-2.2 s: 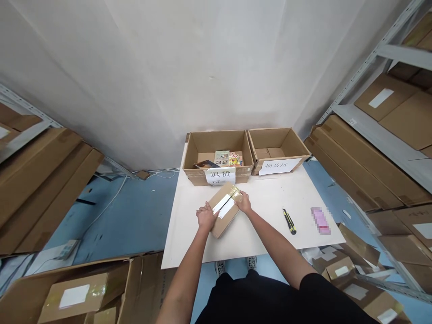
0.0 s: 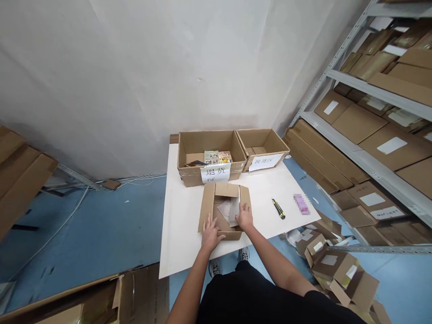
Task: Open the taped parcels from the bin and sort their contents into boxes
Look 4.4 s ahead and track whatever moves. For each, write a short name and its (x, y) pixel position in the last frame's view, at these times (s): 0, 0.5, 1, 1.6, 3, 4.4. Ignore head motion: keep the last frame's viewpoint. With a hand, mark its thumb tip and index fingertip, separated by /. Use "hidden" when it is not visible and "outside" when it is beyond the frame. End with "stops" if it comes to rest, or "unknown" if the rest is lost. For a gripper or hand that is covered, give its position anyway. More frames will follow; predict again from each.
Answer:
small cardboard parcel with white label: (225, 212) (227, 211) (227, 214) (229, 213) (228, 211) (193, 218)
white book with blue and yellow cover art: hidden hidden hidden hidden (240, 211) (243, 190)
translucent white wrapping sheet: (227, 211) (227, 211) (225, 216) (224, 217) (235, 213) (242, 195)
left hand: (225, 236)/(221, 232) (228, 234)/(224, 234) (230, 235)/(227, 235) (231, 236)/(228, 235) (233, 234)/(231, 232) (190, 243)/(189, 243)
right hand: (237, 217)/(240, 204) (236, 221)/(235, 210) (235, 223)/(236, 207) (236, 222)/(235, 209) (248, 219)/(244, 209) (253, 206)/(252, 204)

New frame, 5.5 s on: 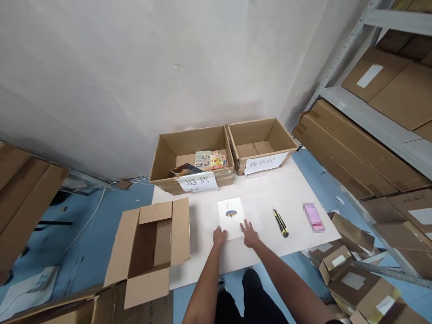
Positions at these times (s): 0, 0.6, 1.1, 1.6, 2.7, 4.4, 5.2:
white book with blue and yellow cover art: (232, 217) (237, 212) (232, 194) (229, 188) (231, 190) (205, 158) (205, 158)
translucent white wrapping sheet: (244, 219) (244, 219) (244, 219) (244, 219) (244, 219) (237, 222) (172, 222)
right hand: (248, 241)/(240, 224) (250, 216)/(249, 206) (252, 217)/(248, 203) (250, 204)/(249, 192) (245, 205)/(243, 190) (246, 228)/(246, 219) (185, 236)/(180, 232)

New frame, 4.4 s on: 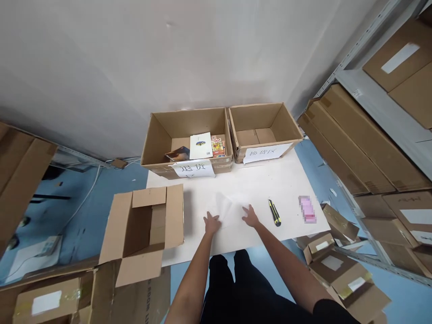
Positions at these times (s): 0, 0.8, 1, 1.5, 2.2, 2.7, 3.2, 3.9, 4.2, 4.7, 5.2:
small cardboard parcel with white label: (144, 230) (152, 232) (159, 234) (174, 229) (375, 290) outside outside hidden hidden hidden hidden
translucent white wrapping sheet: (232, 210) (164, 211) (142, 219) (167, 238) (389, 309) outside outside hidden hidden hidden hidden
right hand: (239, 217)/(240, 208) (177, 224)/(172, 221) (153, 239)/(150, 234) (193, 258)/(190, 250) outside outside outside (336, 284)/(341, 267) (215, 269)/(210, 253) outside outside

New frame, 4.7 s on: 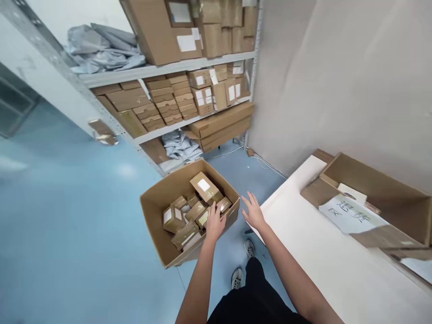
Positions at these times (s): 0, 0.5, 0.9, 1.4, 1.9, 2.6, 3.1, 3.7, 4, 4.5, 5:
long taped cardboard parcel with white label: (205, 187) (205, 187) (205, 187) (206, 183) (204, 188) (208, 187) (202, 185) (208, 187) (261, 197) (357, 246) (357, 246)
left hand: (224, 214)/(222, 202) (207, 213)/(203, 203) (200, 204)/(198, 197) (197, 205)/(196, 199) (204, 194)/(206, 186) (203, 190)/(211, 183) (195, 190)/(203, 180) (198, 201)/(207, 178) (245, 208)/(262, 187) (330, 246)/(350, 230) (336, 249)/(341, 237)
right hand: (244, 209)/(241, 196) (222, 197)/(218, 186) (208, 196)/(210, 185) (206, 197)/(215, 184) (210, 202)/(215, 188) (209, 201)/(214, 187) (208, 199)/(207, 183) (227, 203)/(216, 181) (278, 226)/(273, 195) (372, 290)/(370, 252) (363, 282)/(366, 261)

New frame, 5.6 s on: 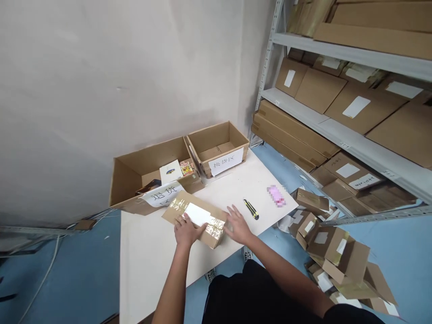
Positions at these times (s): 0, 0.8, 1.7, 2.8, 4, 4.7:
long taped cardboard parcel with white label: (196, 218) (210, 217) (207, 223) (212, 218) (196, 220) (198, 219)
yellow and black utility knife: (251, 209) hidden (199, 203) (246, 208) (226, 199) (221, 201)
left hand: (203, 221)/(183, 212) (214, 237)/(198, 210) (209, 235)/(195, 213) (211, 233)/(203, 212) (218, 216)/(207, 208) (196, 218)/(186, 212)

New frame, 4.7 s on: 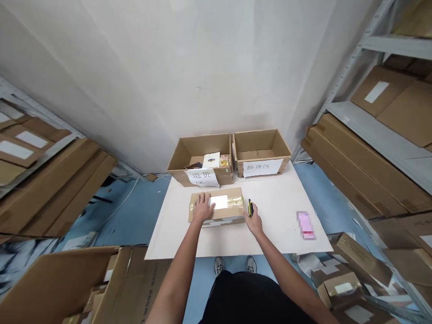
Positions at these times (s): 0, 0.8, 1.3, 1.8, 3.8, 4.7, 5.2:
long taped cardboard parcel with white label: (217, 206) (219, 207) (214, 215) (217, 205) (220, 214) (194, 213) (197, 213)
yellow and black utility knife: (241, 201) (234, 201) (235, 189) (253, 204) (243, 211) (214, 223) (213, 225)
left hand: (215, 204)/(210, 196) (207, 216)/(203, 208) (220, 238)/(221, 211) (236, 216)/(226, 200) (229, 227)/(213, 210) (209, 239)/(211, 229) (194, 230)/(190, 217)

